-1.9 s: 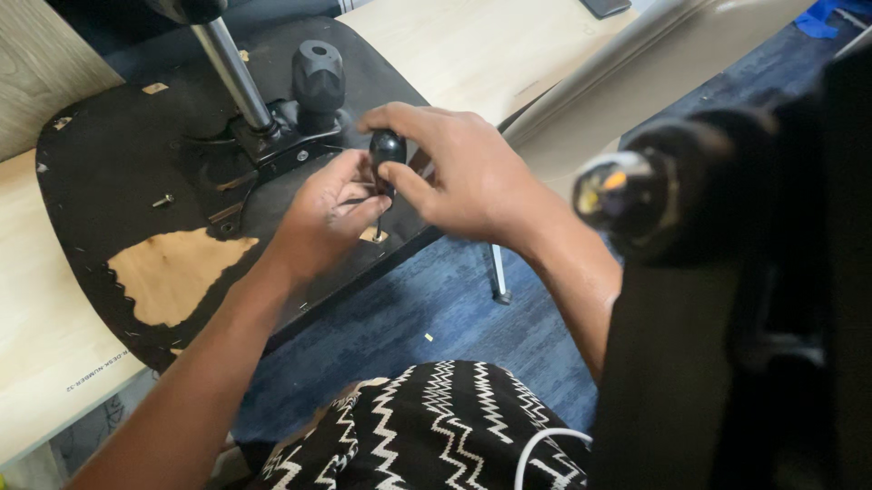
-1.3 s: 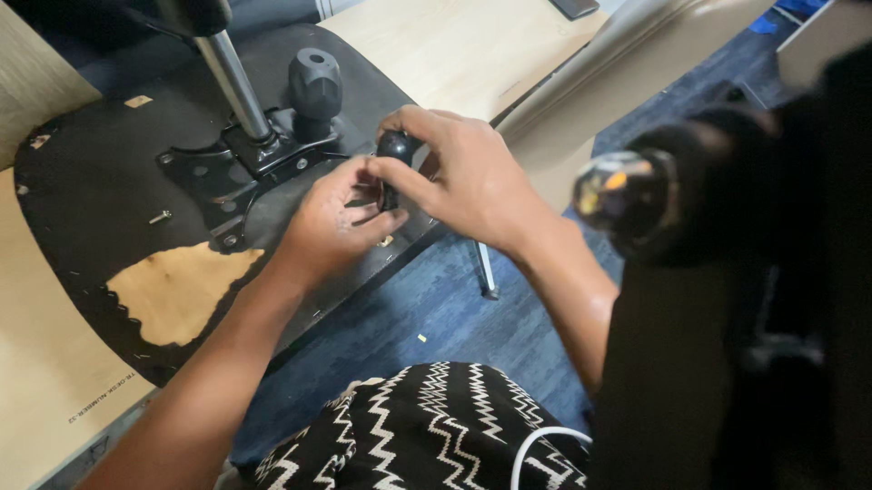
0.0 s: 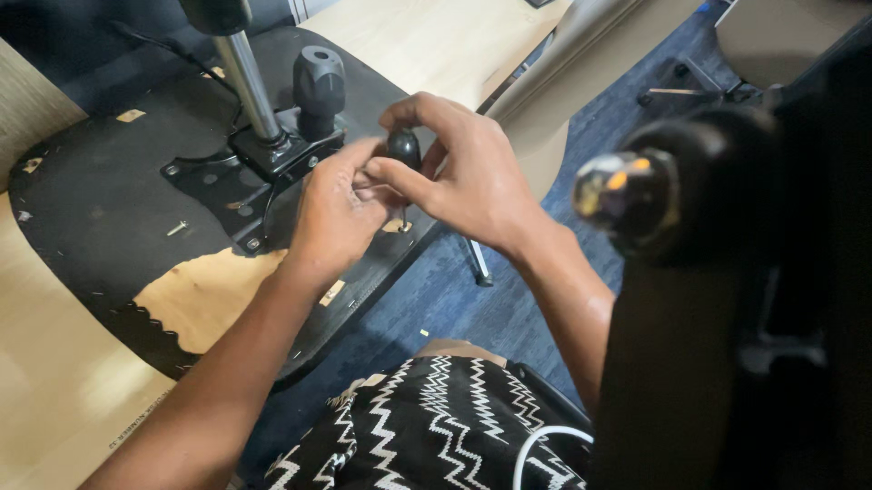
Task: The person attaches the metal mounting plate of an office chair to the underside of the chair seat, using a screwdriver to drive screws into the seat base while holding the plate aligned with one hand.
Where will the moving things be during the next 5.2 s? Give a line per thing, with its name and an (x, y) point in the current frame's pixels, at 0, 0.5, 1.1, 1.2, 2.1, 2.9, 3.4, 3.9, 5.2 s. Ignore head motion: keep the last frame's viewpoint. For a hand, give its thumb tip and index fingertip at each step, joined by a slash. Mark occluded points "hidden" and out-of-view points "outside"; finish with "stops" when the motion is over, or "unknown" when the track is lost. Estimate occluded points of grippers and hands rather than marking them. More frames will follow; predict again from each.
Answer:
black-handled screwdriver: (403, 161) (395, 162) (330, 181) (320, 185) (248, 227) (232, 245) (216, 237) (219, 246) (226, 252)
left hand: (391, 195)/(400, 165) (357, 172)/(352, 113) (332, 159)/(311, 138) (315, 161)/(299, 144) (234, 203)/(205, 199) (214, 231)/(175, 210) (202, 233)/(169, 218) (204, 246)/(170, 229) (227, 245)/(201, 206)
right hand: (382, 169)/(393, 122) (377, 149)/(411, 110) (329, 201)/(331, 158) (314, 204)/(322, 167) (259, 255)/(230, 213) (243, 264)/(205, 211) (234, 262)/(187, 204) (238, 273)/(186, 233) (223, 279)/(222, 240)

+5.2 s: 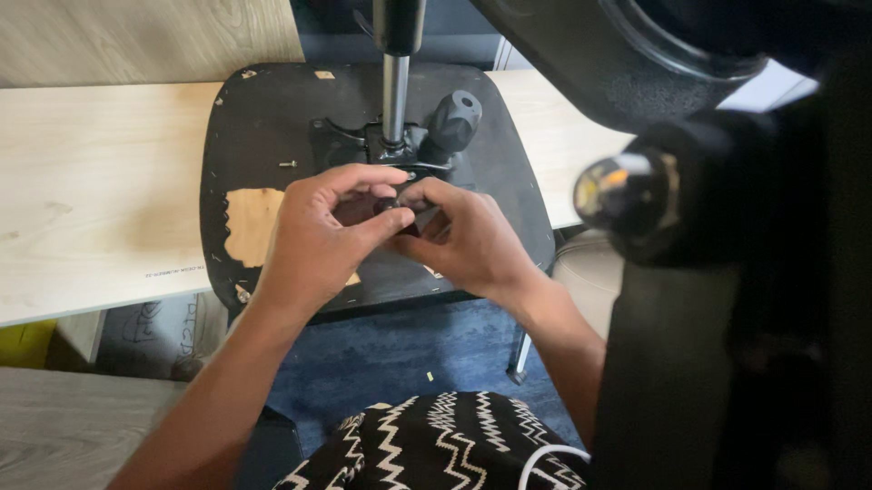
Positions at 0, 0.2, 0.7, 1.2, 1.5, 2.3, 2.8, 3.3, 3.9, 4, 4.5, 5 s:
black-handled screwdriver: (402, 222) (411, 219) (424, 217) (424, 201) (436, 201) (434, 201) (433, 202) (437, 207) (447, 201) (447, 205) (460, 211) (485, 212)
left hand: (407, 218)/(405, 180) (410, 214)/(393, 174) (412, 210)/(413, 169) (400, 191)/(419, 163) (433, 190)/(432, 164) (423, 199)/(432, 162) (423, 199)/(431, 165) (424, 201)/(431, 171) (436, 201)/(445, 171) (437, 206)/(443, 178) (454, 217)/(471, 186) (496, 204)/(503, 164)
right hand: (390, 241)/(403, 211) (402, 242)/(423, 211) (416, 247)/(426, 210) (413, 227)/(433, 178) (415, 219)/(446, 182) (423, 223)/(438, 183) (417, 221)/(443, 201) (416, 231)/(443, 198) (425, 221)/(442, 188) (425, 226)/(442, 196) (450, 231)/(475, 203) (466, 217)/(496, 197)

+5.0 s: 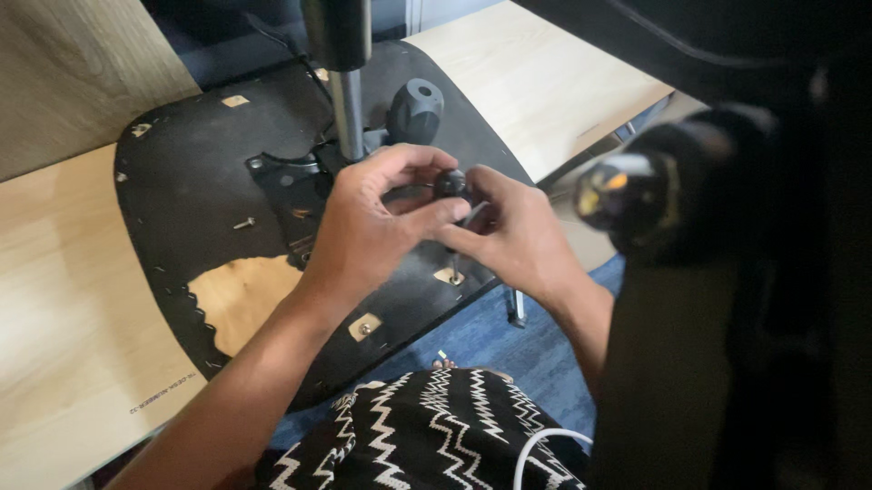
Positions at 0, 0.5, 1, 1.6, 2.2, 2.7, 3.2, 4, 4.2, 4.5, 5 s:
black-handled screwdriver: (451, 215) (443, 208) (449, 206) (445, 203) (427, 206) (427, 204) (428, 203) (427, 208) (426, 209) (432, 207) (444, 205)
left hand: (461, 206)/(455, 163) (445, 192)/(444, 156) (454, 188)/(449, 154) (444, 188)/(441, 162) (420, 186)/(412, 146) (416, 191)/(422, 152) (423, 194)/(420, 153) (420, 199)/(418, 161) (411, 195)/(425, 164) (428, 192)/(426, 163) (446, 191)/(450, 160)
right hand: (433, 225)/(454, 194) (423, 218)/(449, 188) (432, 208)/(454, 188) (436, 216)/(447, 180) (422, 228)/(418, 181) (421, 218)/(417, 177) (419, 220)/(424, 172) (419, 226)/(429, 187) (409, 231)/(426, 188) (421, 227)/(433, 188) (431, 225)/(447, 199)

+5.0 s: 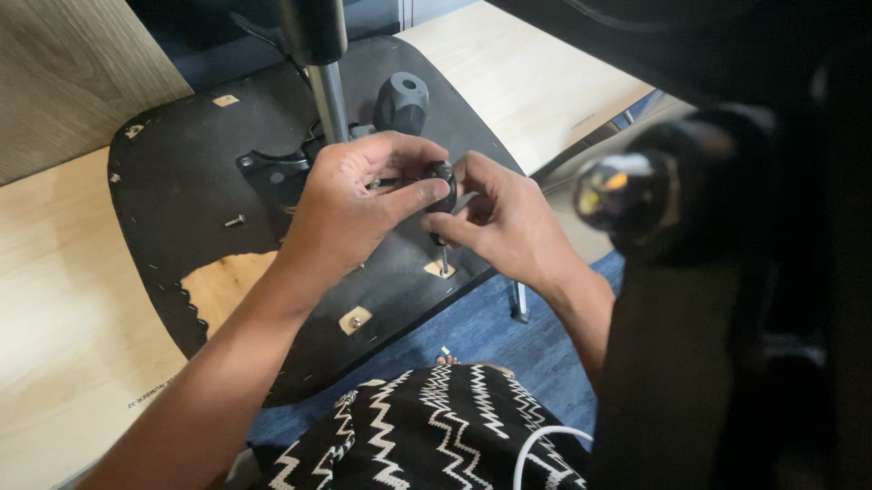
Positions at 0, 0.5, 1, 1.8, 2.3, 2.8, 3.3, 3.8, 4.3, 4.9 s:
black-handled screwdriver: (443, 203) (447, 196) (448, 197) (448, 199) (458, 203) (467, 201) (469, 191) (455, 191) stops
left hand: (444, 188)/(448, 156) (456, 198)/(456, 161) (453, 196)/(460, 153) (454, 187)/(450, 149) (452, 191)/(460, 161) (429, 207)/(445, 171) (454, 220)/(464, 194) (442, 232)/(456, 192) (448, 237)/(464, 215) (445, 238)/(462, 220)
right hand: (430, 223)/(446, 197) (431, 215)/(459, 190) (433, 208)/(454, 191) (430, 211)/(459, 192) (438, 204)/(470, 192) (459, 185)/(476, 150) (446, 174)/(485, 177) (441, 170)/(467, 145) (445, 188)/(459, 152) (442, 190)/(471, 163)

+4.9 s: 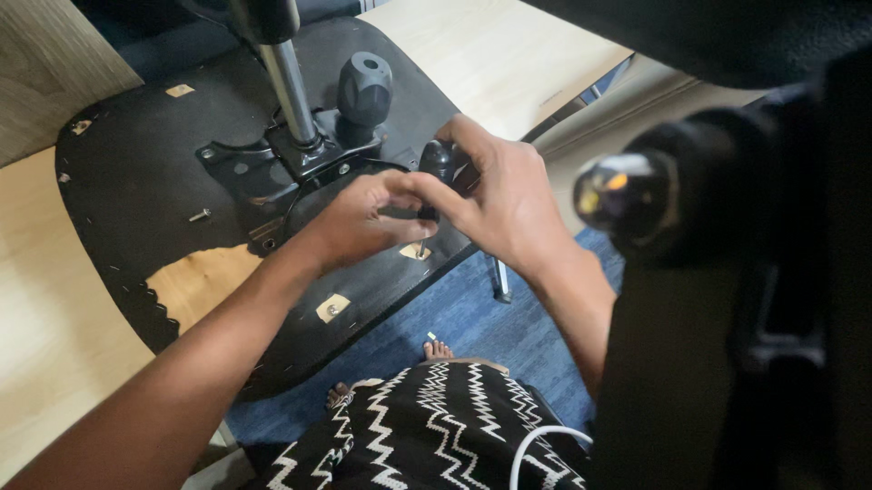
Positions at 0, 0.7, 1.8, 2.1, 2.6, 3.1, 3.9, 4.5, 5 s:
black-handled screwdriver: (433, 180) (431, 177) (444, 176) (443, 178) (459, 168) (404, 171) (358, 191) (324, 205) (313, 193)
small silver screw: (420, 253) (420, 253) (426, 234) (425, 236) (411, 233) (341, 231) (228, 264) (249, 260) (249, 257)
left hand: (422, 227)/(439, 208) (410, 238)/(412, 209) (424, 241)/(414, 226) (424, 241)/(415, 227) (420, 242)/(417, 216) (363, 240)/(357, 219) (242, 259)/(234, 254) (255, 250)/(262, 236) (258, 255)/(263, 243)
right hand: (413, 178)/(442, 148) (389, 177)/(451, 155) (438, 173)/(430, 133) (421, 171)/(452, 135) (456, 136)/(493, 128) (413, 131)/(437, 136) (360, 162)/(390, 147) (318, 176)/(341, 158) (302, 174)/(325, 148)

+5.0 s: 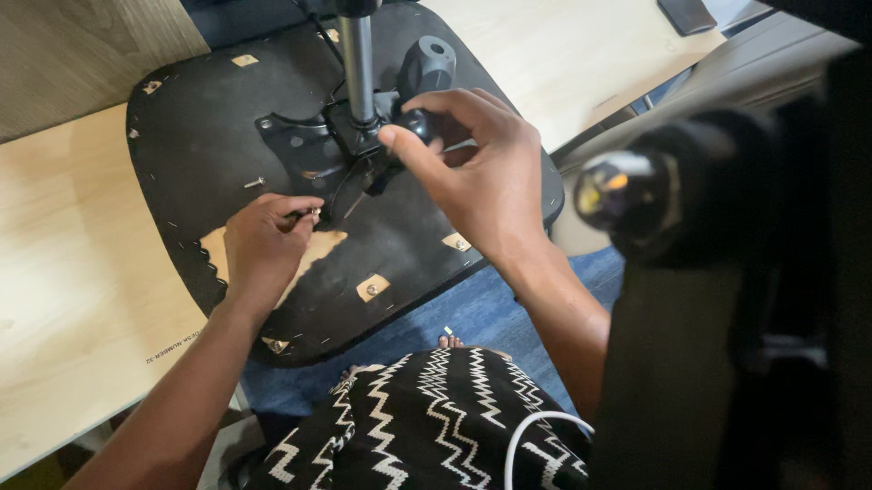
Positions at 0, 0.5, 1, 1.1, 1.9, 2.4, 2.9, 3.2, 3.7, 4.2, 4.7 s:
black-handled screwdriver: (392, 154) (341, 143) (333, 141) (332, 140) (320, 147) (298, 143) (291, 147) (280, 150) (301, 153) (289, 152) (282, 147)
left hand: (314, 217)/(320, 206) (315, 220)/(314, 207) (316, 223)/(315, 211) (316, 223)/(316, 213) (319, 215)/(304, 185) (309, 196)/(302, 173) (303, 185)/(287, 167) (287, 190)/(294, 152) (294, 174)/(292, 140) (297, 180)/(283, 156) (298, 169)/(281, 150)
right hand: (387, 134)/(409, 112) (324, 123)/(343, 94) (313, 130)/(331, 95) (311, 128)/(329, 93) (286, 139)/(324, 108) (262, 119)/(273, 75) (248, 134)/(284, 90) (254, 143)/(250, 94) (274, 143)/(249, 119) (246, 145)/(250, 101) (241, 136)/(258, 85)

